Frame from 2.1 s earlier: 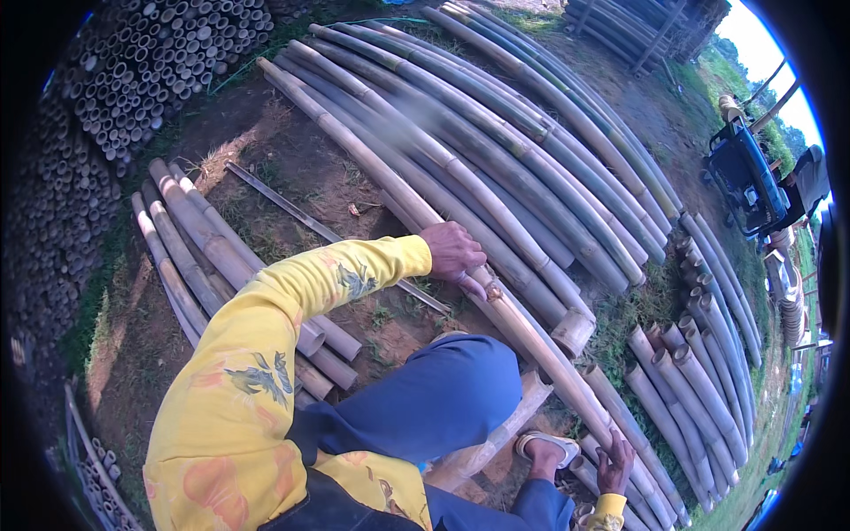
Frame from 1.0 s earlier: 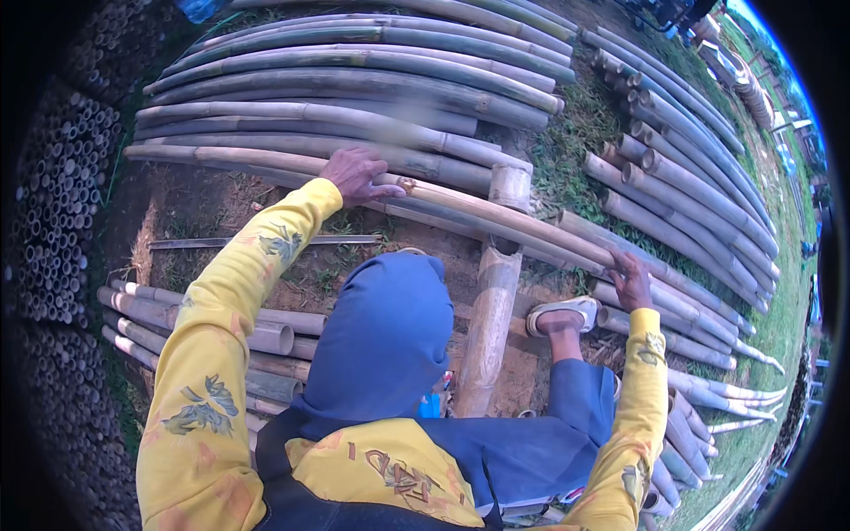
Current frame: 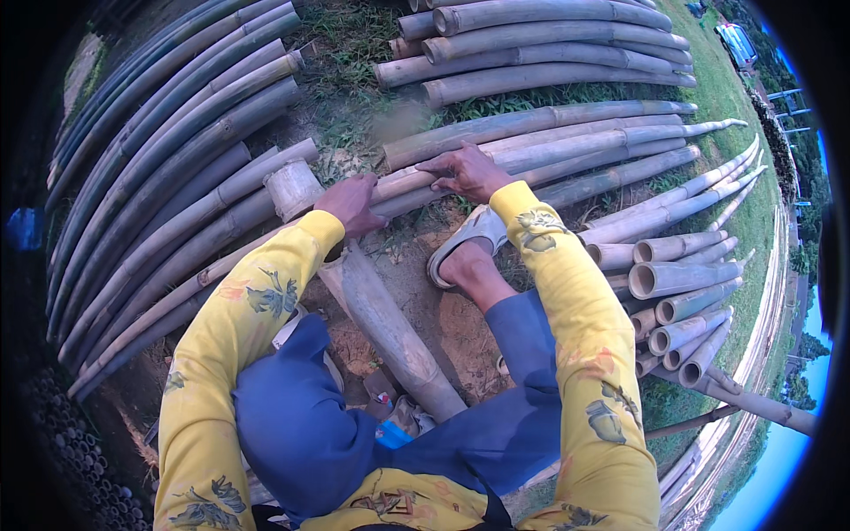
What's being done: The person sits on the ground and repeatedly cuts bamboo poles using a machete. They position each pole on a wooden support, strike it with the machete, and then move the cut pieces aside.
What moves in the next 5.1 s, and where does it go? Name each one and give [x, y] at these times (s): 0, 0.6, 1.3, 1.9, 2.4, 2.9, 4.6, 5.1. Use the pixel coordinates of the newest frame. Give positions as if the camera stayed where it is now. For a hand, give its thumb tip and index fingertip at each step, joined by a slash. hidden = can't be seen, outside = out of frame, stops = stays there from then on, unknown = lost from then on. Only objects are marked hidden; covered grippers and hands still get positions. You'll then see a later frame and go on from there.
hand saw: hidden hidden hidden hidden hidden hidden [510, 435] outside
thin bamboo measuring stick: [299, 226] [220, 259] [217, 263] [236, 263] [221, 258] [251, 254] hidden hidden
left hand: [384, 222]/[370, 189] [395, 197]/[379, 179] [408, 197]/[392, 179] [389, 205]/[361, 196] [404, 209]/[380, 184] [368, 225]/[356, 208] unknown
right hand: [437, 188]/[419, 164] [438, 176]/[419, 156] [455, 171]/[435, 145] [431, 184]/[413, 162] [451, 180]/[431, 158] [477, 182]/[470, 143] [482, 466]/[489, 463] outside

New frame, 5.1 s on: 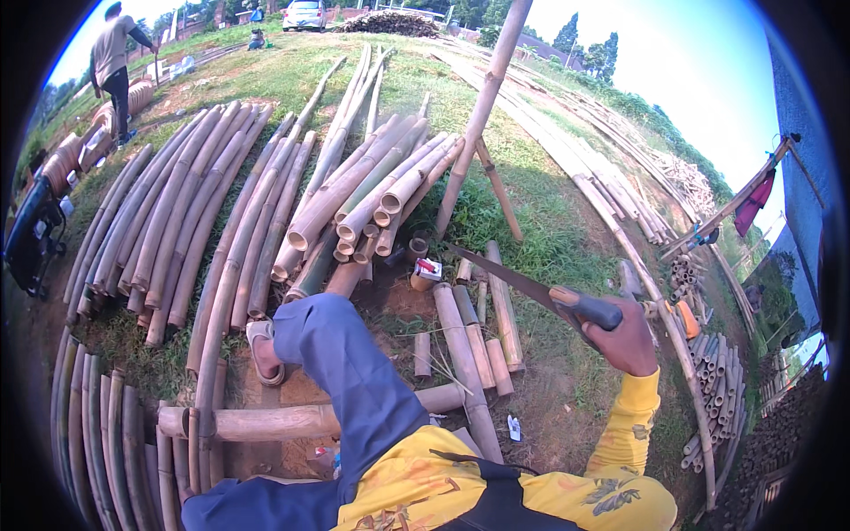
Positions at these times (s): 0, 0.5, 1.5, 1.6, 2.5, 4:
hand saw: [538, 292] [256, 306] [221, 410] [227, 413] [197, 401] [199, 383]
thin bamboo measuring stick: hidden hidden [196, 525] [196, 528] [190, 530] [166, 498]
long tapering bamboo pole: [212, 345] [212, 345] [212, 345] [212, 345] [212, 345] [208, 364]
right hand: [584, 328]/[587, 314] [323, 348]/[333, 341] [270, 426]/[270, 420] [279, 431]/[280, 424] [242, 412]/[249, 410] [247, 404]/[249, 400]

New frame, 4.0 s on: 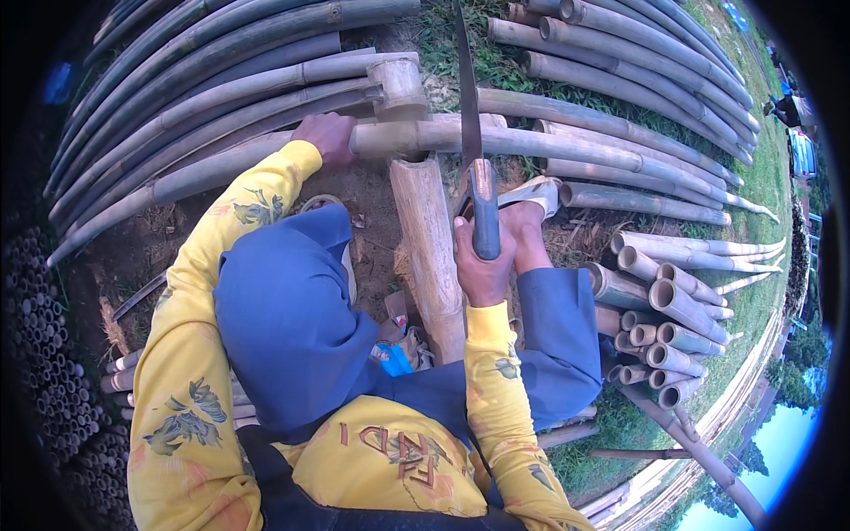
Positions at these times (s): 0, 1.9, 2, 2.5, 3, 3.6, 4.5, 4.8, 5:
hand saw: [473, 139] [475, 262] [474, 185] [467, 163] [463, 139] [469, 177] [469, 164] [474, 233] [474, 191]
right hand: [457, 229]/[463, 230] [462, 341]/[467, 335] [463, 280]/[470, 285] [460, 267]/[467, 271] [455, 229]/[471, 229] [450, 268]/[460, 259] [460, 250]/[469, 250] [463, 338]/[470, 324] [465, 282]/[471, 278]

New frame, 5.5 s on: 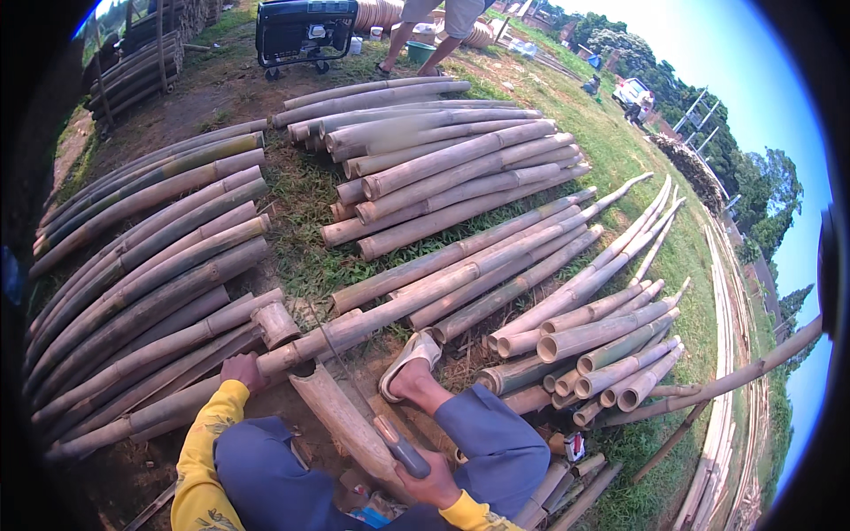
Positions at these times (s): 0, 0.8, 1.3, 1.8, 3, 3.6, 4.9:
hand saw: [359, 392] [334, 366] [335, 361] [334, 363] [350, 388] [338, 366] [362, 406]
right hand: [388, 460]/[389, 451] [355, 414]/[361, 411] [356, 409]/[363, 406] [345, 409]/[352, 404] [373, 438]/[378, 435] [355, 419]/[359, 414] [385, 454]/[385, 444]

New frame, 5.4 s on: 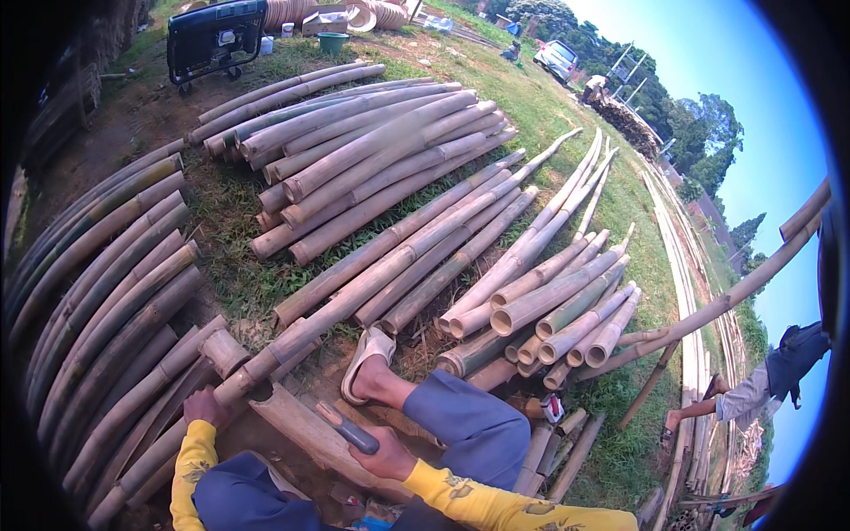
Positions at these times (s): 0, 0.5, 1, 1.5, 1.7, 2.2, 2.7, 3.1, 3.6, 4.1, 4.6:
hand saw: [312, 398] [309, 391] [309, 394] [308, 394] [294, 391] [297, 382] [299, 386] [279, 359] [280, 360] [280, 358] [286, 362]
right hand: [349, 445]/[350, 438] [350, 446]/[349, 436] [347, 440]/[348, 433] [350, 444]/[353, 437] [340, 444]/[343, 437] [344, 440]/[347, 435] [349, 446]/[354, 441] [326, 418]/[331, 416] [321, 413]/[328, 412] [322, 414]/[330, 414] [329, 421]/[333, 418]

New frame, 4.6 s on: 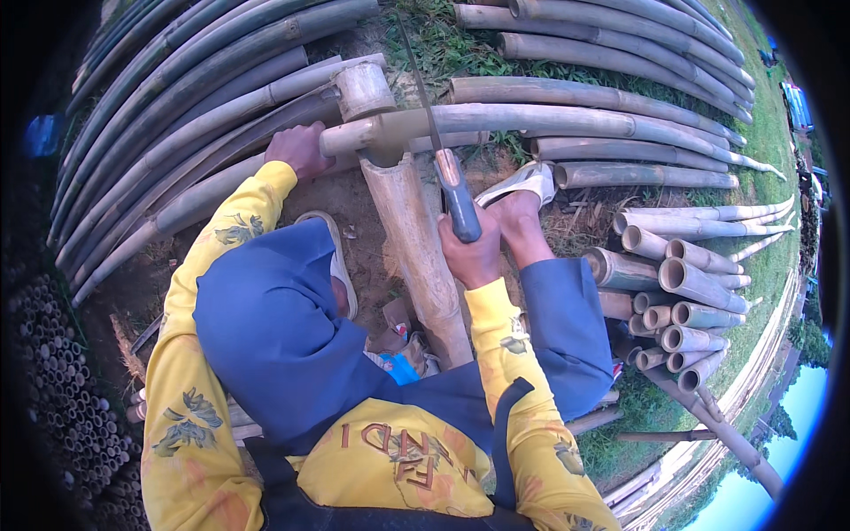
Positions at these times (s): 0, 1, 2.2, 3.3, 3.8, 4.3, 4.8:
hand saw: [437, 139] [516, 182] [424, 102] [415, 75] [443, 89] [431, 96] [705, 269]
long tapering bamboo pole: [461, 118] [565, 119] [565, 119] [565, 119] [565, 119] [565, 119] [580, 114]
short bamboo section: hidden [240, 200] [240, 231] [169, 44] [205, 40] stops
left hand: [325, 158]/[314, 139] [323, 177]/[305, 153] [292, 226]/[274, 205] outside [291, 109]/[284, 99] [310, 78]/[311, 57] [455, 113]/[448, 82]
right hand: [444, 233]/[450, 233] [508, 308]/[514, 308] [421, 220]/[415, 154] [400, 186]/[431, 142] [453, 200]/[463, 188] [442, 213]/[439, 200] [611, 328]/[634, 325]

